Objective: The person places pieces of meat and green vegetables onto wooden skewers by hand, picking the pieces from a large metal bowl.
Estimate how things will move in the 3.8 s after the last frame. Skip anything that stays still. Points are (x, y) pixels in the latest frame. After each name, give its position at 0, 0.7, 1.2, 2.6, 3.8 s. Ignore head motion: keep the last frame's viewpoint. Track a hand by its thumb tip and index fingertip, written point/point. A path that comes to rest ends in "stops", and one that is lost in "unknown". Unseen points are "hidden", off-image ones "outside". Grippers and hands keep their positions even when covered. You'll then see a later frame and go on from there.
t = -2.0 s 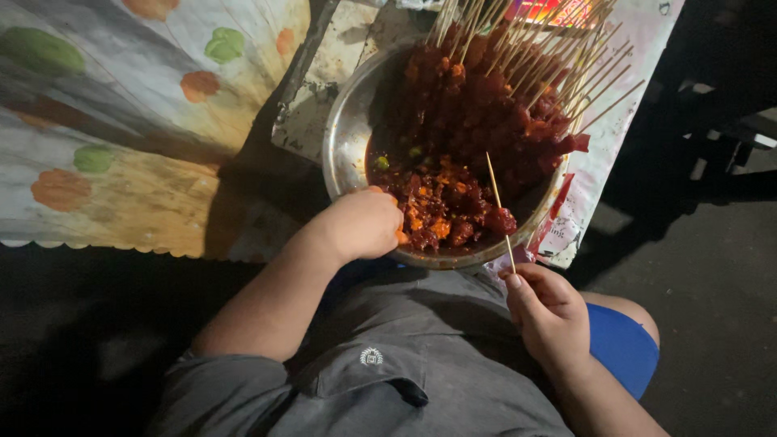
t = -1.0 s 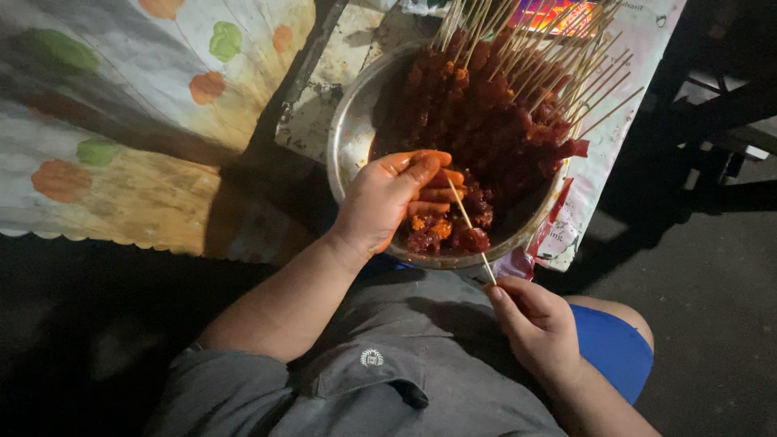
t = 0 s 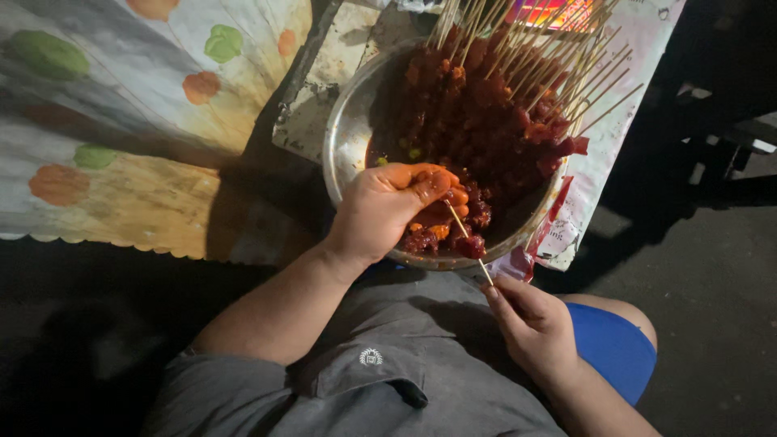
wooden skewer with meat: (467, 238) (468, 237) (474, 243) (496, 214) (491, 217)
red marinated meat piece: (443, 193) (446, 195) (458, 207) (487, 191) (483, 193)
small red marinated meat chunk: hidden hidden hidden (434, 198) (415, 175)
left hand: (439, 178)/(456, 178) (432, 174)/(456, 182) (452, 192)/(472, 196) (439, 199)/(440, 188) (425, 174)/(434, 161)
right hand: (492, 295)/(487, 283) (490, 295)/(488, 281) (494, 297)/(489, 291) (511, 281)/(505, 273) (510, 285)/(503, 275)

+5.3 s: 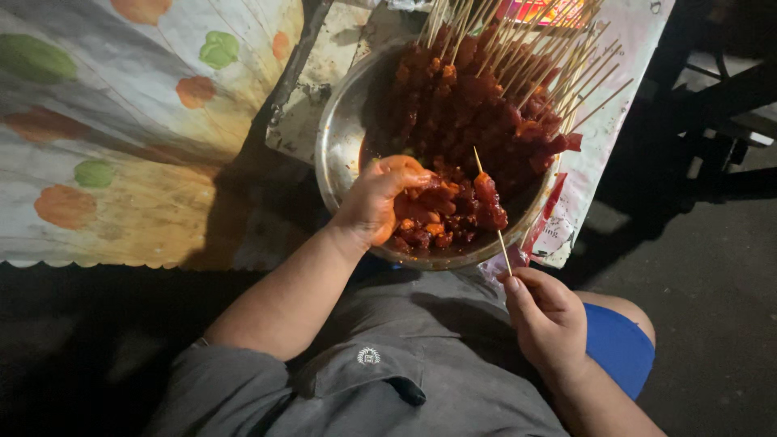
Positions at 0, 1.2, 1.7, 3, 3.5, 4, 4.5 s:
wooden skewer with meat: (494, 215) (472, 221) (469, 222) (462, 225) (462, 229) (464, 233) (472, 215)
red marinated meat piece: (486, 189) (460, 198) (457, 199) (452, 211) (454, 214) (456, 224) hidden
small red marinated meat chunk: (421, 182) (423, 177) (422, 176) (431, 181) (438, 193) (448, 203) (453, 171)
left hand: (422, 174)/(428, 178) (418, 160)/(433, 153) (412, 160)/(426, 151) (423, 166)/(431, 161) (435, 178)/(442, 179) (446, 195)/(451, 187) (476, 212)/(488, 212)
right hand: (511, 283)/(503, 275) (497, 289)/(491, 278) (494, 290)/(490, 279) (488, 293)/(490, 280) (490, 294)/(490, 283) (490, 299)/(486, 290) (491, 289)/(483, 280)

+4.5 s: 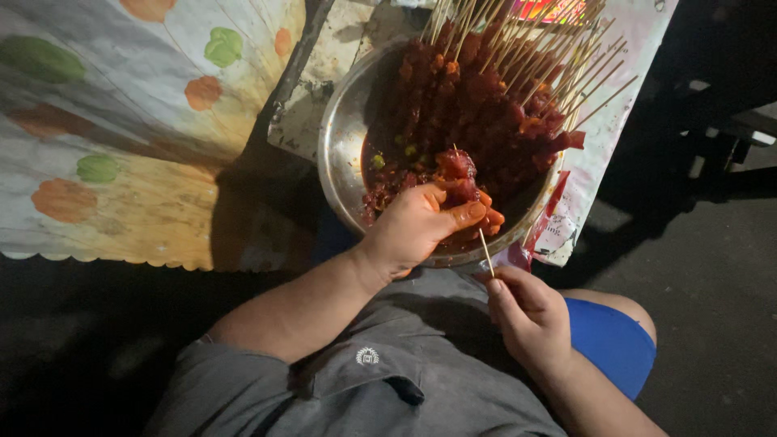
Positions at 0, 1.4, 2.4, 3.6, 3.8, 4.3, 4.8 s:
wooden skewer with meat: (475, 212) (475, 221) (500, 206) (491, 209) (476, 216) (456, 228) (456, 229)
red marinated meat piece: hidden hidden (502, 221) (495, 224) (478, 228) (462, 240) (462, 241)
small red marinated meat chunk: (456, 169) (474, 219) (500, 200) (491, 206) (474, 213) (455, 225) (455, 227)
dark red marinated meat strip: hidden hidden hidden (402, 163) (399, 154) (399, 144) (403, 147)
left hand: (479, 209)/(491, 209) (482, 228)/(495, 214) (407, 233)/(413, 230) (413, 165)/(417, 145) (407, 151)/(418, 145) (414, 150)/(422, 140) (423, 161)/(433, 150)
right hand: (494, 287)/(485, 278) (494, 288)/(493, 281) (513, 279)/(507, 271) (509, 283)/(502, 272) (498, 286)/(494, 276) (486, 293)/(485, 284) (486, 294)/(484, 282)

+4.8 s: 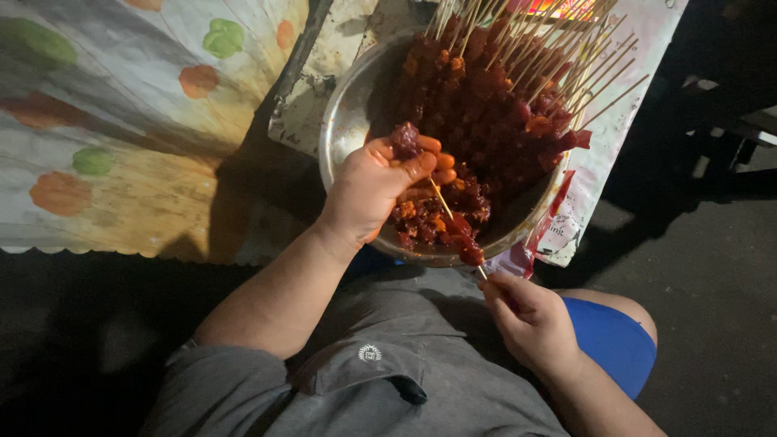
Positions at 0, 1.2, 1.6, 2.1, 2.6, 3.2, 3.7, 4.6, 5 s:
wooden skewer with meat: (459, 228) (464, 228) (470, 236) (470, 231) (469, 231) (473, 227) (467, 231) (473, 235) (474, 220)
dark red marinated meat strip: (408, 144) (424, 157) (442, 177) (445, 183) (441, 183) (448, 182) (443, 185) (457, 204) (462, 186)
left hand: (428, 159)/(438, 149) (431, 160)/(455, 169) (453, 184)/(474, 195) (428, 154)/(443, 151) (432, 155)/(448, 157) (420, 161)/(445, 151) (432, 160)/(448, 163) (457, 191)/(476, 189) (470, 201)/(478, 191)

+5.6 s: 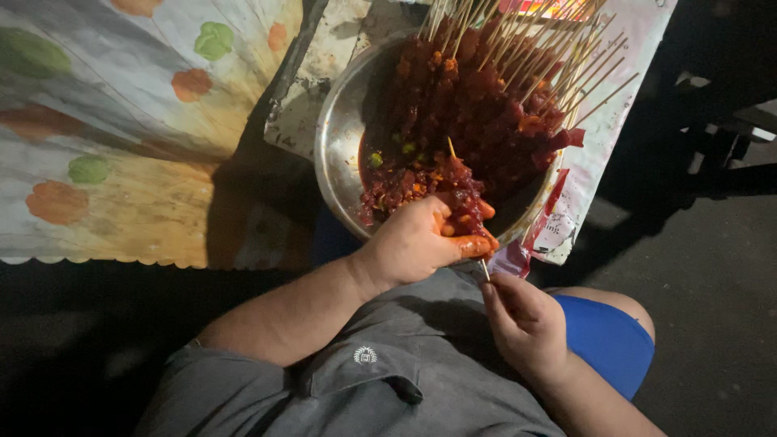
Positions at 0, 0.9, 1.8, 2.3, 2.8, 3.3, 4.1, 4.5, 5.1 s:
wooden skewer with meat: (470, 214) (463, 218) (460, 218) (464, 214) (481, 201) (487, 202) (483, 205) (479, 206) (474, 207)
dark red marinated meat strip: (459, 180) (447, 182) (448, 193) (461, 202) (476, 191) (484, 191) (478, 193) (475, 195) (469, 195)
left hand: (481, 241)/(489, 217) (468, 205)/(475, 200) (437, 170)/(459, 180) (462, 214)/(474, 185) (439, 229)/(435, 220) (439, 222)/(436, 211) (420, 179)/(421, 164) (387, 192)/(387, 187) (368, 210)/(368, 201)
right hand: (486, 290)/(486, 281) (485, 290)/(485, 278) (486, 292)/(482, 283) (491, 289)/(490, 275) (503, 284)/(503, 270) (509, 284)/(507, 271) (504, 287)/(503, 270) stops

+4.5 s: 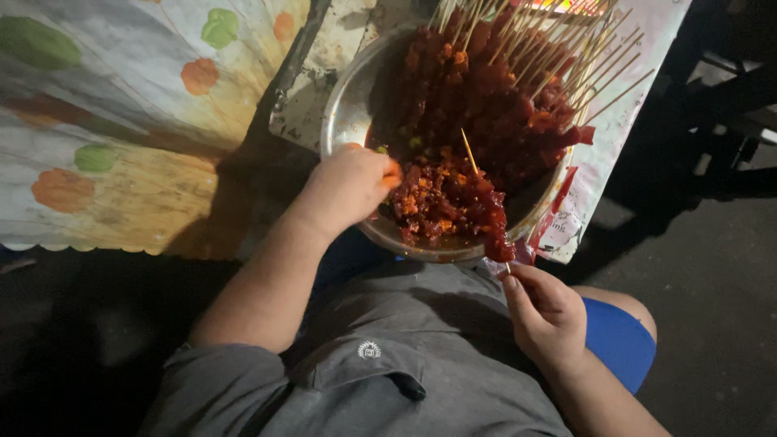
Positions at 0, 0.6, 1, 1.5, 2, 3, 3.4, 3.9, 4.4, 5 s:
wooden skewer with meat: (487, 204) (482, 205) (480, 204) (467, 215) (458, 219) (459, 220) (463, 221) (468, 222) (462, 227) (465, 233)
dark red marinated meat strip: (483, 193) (477, 192) (475, 192) (459, 201) (450, 207) (450, 208) (455, 210) (461, 208) (454, 218) (459, 225)
small orange fatty meat piece: hidden hidden (400, 172) (405, 164) (420, 154) (430, 165) (439, 167) (443, 160) (438, 181) (454, 200)
left hand: (395, 187)/(395, 182) (374, 205)/(375, 196) (394, 178)/(402, 165) (406, 149)/(410, 140) (402, 138)/(412, 125) (415, 144)/(419, 138) (421, 150)/(422, 147) (415, 140)/(427, 132) (424, 159)/(427, 158) (436, 179)/(440, 175)
right hand: (509, 284)/(507, 269) (507, 284)/(506, 270) (506, 283)/(503, 271) (497, 288)/(496, 277) (490, 291)/(490, 281) (490, 290)/(491, 274) (493, 289)/(494, 275) (496, 288)/(493, 279) (492, 294)/(490, 285) (495, 297)/(491, 285)

